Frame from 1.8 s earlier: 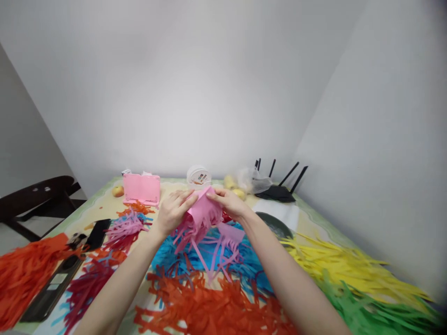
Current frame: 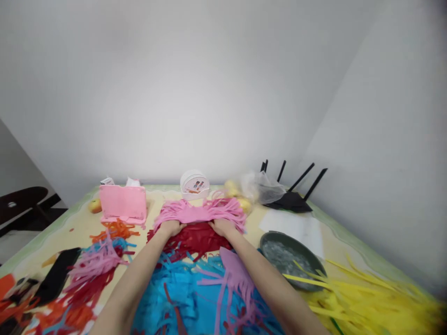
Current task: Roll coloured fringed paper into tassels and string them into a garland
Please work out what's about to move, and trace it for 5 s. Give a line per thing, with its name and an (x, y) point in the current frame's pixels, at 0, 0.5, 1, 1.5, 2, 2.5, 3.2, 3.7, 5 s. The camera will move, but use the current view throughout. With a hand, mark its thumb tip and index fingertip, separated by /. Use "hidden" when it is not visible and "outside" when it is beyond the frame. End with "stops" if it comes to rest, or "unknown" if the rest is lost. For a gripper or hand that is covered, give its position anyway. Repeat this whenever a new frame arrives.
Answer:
pink fringed paper tassel: (235, 274) (235, 274) (233, 263) outside outside outside outside outside outside
left hand: (188, 222)/(186, 216) (206, 222)/(204, 214) (221, 247)/(222, 246) outside outside outside outside outside outside
right hand: (209, 223)/(210, 217) (223, 225)/(227, 227) (239, 254)/(246, 263) outside outside outside outside outside outside

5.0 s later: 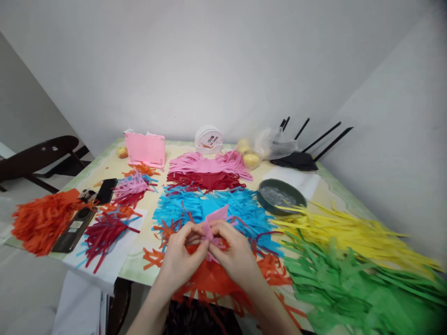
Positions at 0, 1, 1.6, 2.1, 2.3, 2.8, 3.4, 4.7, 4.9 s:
pink fringed paper tassel: (213, 226) (211, 227) (206, 227) (199, 218) (205, 211) (208, 199) (212, 208) (219, 208) (219, 213)
left hand: (208, 240)/(207, 240) (203, 238)/(202, 237) (192, 220)/(196, 218) (186, 218)/(194, 208) (180, 215)/(191, 205) (183, 202)/(193, 195) (196, 213)/(211, 188) (197, 201)/(197, 204) (193, 208)/(205, 207)
right hand: (205, 240)/(206, 243) (205, 239)/(201, 243) (211, 226)/(210, 216) (212, 215)/(207, 214) (220, 209)/(213, 198) (234, 198)/(213, 190) (259, 205)/(214, 195) (240, 204)/(234, 207) (252, 214)/(237, 216)

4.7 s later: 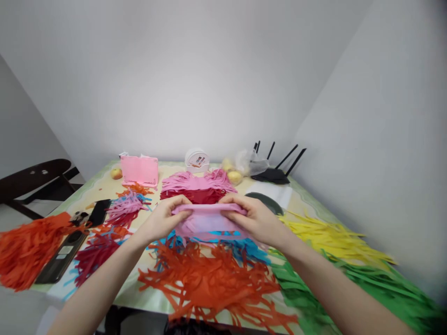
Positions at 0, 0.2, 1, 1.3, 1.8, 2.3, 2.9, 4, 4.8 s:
pink fringed paper tassel: (208, 216) (209, 220) (209, 230) (207, 225) (208, 224) (208, 226) (206, 231) (175, 217) (195, 232)
left hand: (191, 211)/(191, 214) (188, 216)/(197, 215) (201, 229)/(196, 234) (194, 219)/(193, 221) (197, 226)/(198, 222) (196, 226)/(200, 228) (201, 228)/(206, 232) (167, 195)/(167, 195) (205, 214)/(204, 218)
right hand: (223, 211)/(220, 214) (234, 219)/(222, 221) (220, 230)/(225, 238) (225, 223)/(216, 223) (222, 226)/(216, 220) (223, 228)/(215, 230) (216, 236)/(207, 226) (249, 201)/(250, 198) (218, 209)/(220, 208)

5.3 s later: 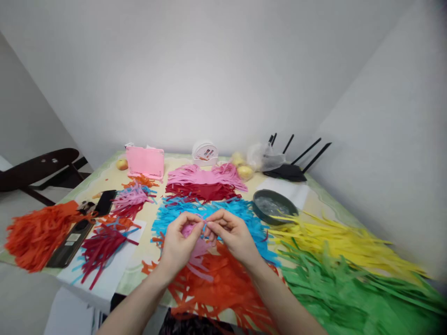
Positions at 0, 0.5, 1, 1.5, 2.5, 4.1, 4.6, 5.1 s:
pink fringed paper tassel: (198, 240) (201, 245) (201, 248) (204, 249) (198, 251) hidden hidden hidden
left hand: (202, 222)/(202, 227) (202, 228)/(204, 230) (200, 229)/(204, 231) (204, 234)/(206, 238) (204, 229)/(205, 232) unknown
right hand: (208, 224)/(207, 225) (205, 227)/(206, 228) (204, 227)/(204, 228) (208, 231)/(208, 233) (199, 225)/(201, 231) (394, 255)/(388, 257) (359, 252)/(356, 245) (354, 246)/(351, 240)

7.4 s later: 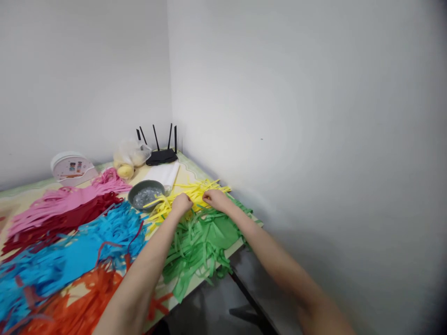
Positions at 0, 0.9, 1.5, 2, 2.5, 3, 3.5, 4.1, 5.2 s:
yellow fringed paper tassel: hidden (186, 195) (133, 185) (6, 289) outside outside outside outside outside
left hand: (193, 204)/(190, 201) (183, 186)/(184, 185) (103, 180)/(104, 181) outside outside outside outside outside outside
right hand: (202, 201)/(202, 197) (193, 212)/(193, 206) (195, 198)/(197, 194) (43, 319)/(28, 285) outside outside outside outside outside

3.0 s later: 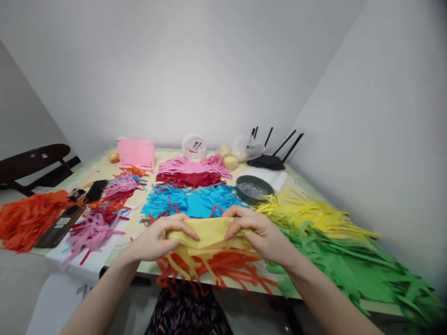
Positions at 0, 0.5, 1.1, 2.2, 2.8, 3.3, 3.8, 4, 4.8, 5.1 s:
yellow fringed paper tassel: (208, 232) (213, 235) (207, 231) (208, 233) (209, 238) (210, 237) (209, 237) (206, 236) (190, 198) (194, 212)
left hand: (180, 244)/(197, 243) (196, 236)/(194, 239) (188, 232)/(194, 236) (192, 232)/(197, 238) (200, 239)/(200, 246) (197, 237)/(203, 245) (198, 239)/(209, 240) (195, 238)/(210, 234) (174, 186)/(177, 186) (186, 197)/(188, 202)
right hand: (241, 231)/(225, 243) (232, 244)/(215, 217) (228, 234)/(221, 238) (225, 235)/(219, 239) (222, 240)/(219, 244) (223, 240)/(215, 242) (217, 247)/(205, 235) (206, 239)/(207, 251) (232, 178)/(230, 179) (244, 187)/(245, 184)

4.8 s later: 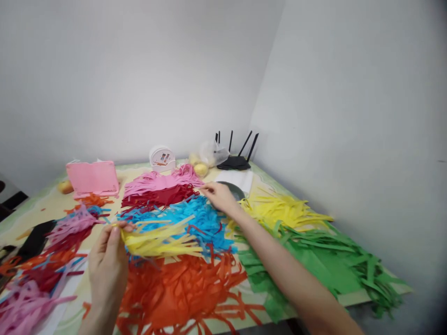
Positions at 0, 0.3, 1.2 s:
yellow fringed paper tassel: (148, 240) (155, 259) (161, 315)
left hand: (124, 230)/(131, 227) (142, 242)/(148, 245) (158, 288)/(160, 292)
right hand: (200, 197)/(198, 197) (216, 199)/(218, 195) (163, 288)/(162, 287)

